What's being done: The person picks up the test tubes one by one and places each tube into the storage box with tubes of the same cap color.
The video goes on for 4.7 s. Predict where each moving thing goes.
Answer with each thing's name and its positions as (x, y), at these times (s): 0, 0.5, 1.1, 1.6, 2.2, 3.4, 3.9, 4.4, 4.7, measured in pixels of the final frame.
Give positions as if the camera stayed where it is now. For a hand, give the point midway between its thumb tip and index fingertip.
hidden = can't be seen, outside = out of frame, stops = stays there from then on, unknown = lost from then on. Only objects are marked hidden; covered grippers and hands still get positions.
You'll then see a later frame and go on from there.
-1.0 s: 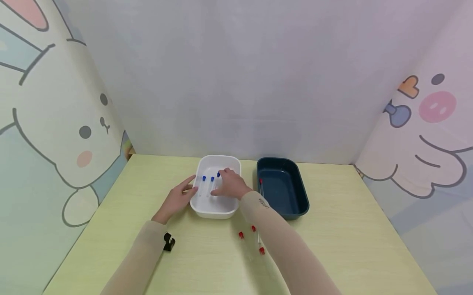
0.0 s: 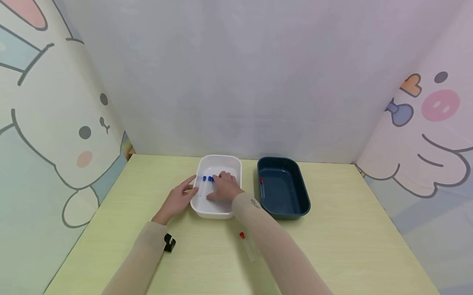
right hand: (208, 188) (207, 183) (219, 176) (233, 180) (247, 196) (265, 233) (265, 245) stops

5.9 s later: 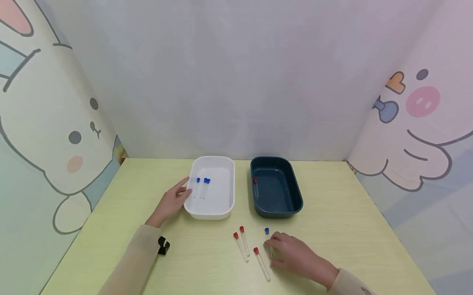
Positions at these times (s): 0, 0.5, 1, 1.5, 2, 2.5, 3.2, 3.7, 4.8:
blue-capped test tube: (269, 243) (271, 245) (270, 245) (269, 244) (259, 236) (248, 215) (230, 188) (221, 179) (215, 182)
right hand: (269, 261) (271, 249) (270, 250) (268, 248) (257, 240) (247, 218) (229, 190) (219, 180) (211, 183)

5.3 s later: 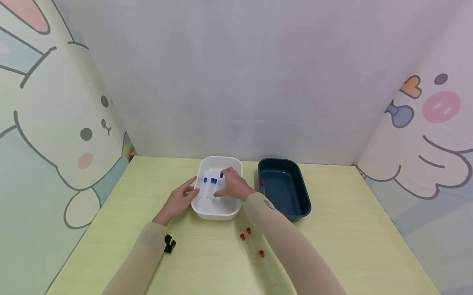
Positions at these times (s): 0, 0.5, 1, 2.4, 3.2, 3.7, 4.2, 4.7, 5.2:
left hand: (195, 185) (196, 185) (195, 185) (194, 184) (194, 179) (199, 179) (213, 181) (229, 179) (250, 179)
right hand: (216, 184) (214, 188) (211, 191) (217, 182) (233, 176) (249, 173) (260, 178) (272, 188) (277, 201)

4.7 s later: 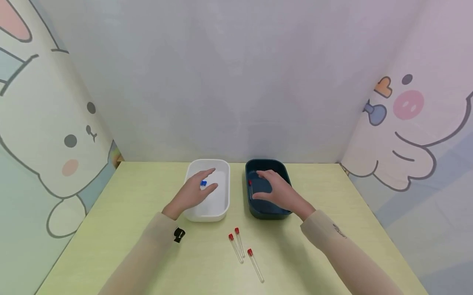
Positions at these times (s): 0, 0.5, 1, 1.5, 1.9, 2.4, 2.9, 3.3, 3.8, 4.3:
left hand: (215, 179) (235, 178) (244, 181) (246, 183) (248, 184) stops
right hand: (255, 186) (260, 198) (262, 210) (260, 227) (257, 239) (255, 255) (254, 263) (254, 265) (252, 269) (253, 271)

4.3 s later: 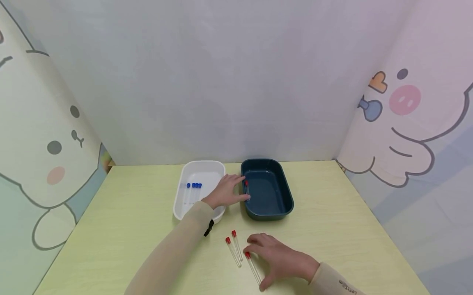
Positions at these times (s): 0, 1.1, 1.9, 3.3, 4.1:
red-capped test tube: (254, 269) (255, 248) (263, 212) (262, 188) (255, 189)
right hand: (251, 275) (253, 252) (261, 215) (262, 188) (253, 190)

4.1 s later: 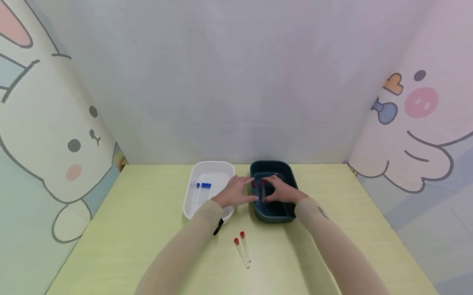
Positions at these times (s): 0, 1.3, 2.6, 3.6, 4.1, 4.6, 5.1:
right hand: (262, 191) (259, 192) (264, 198) (249, 245) (245, 253) (245, 253) (249, 245)

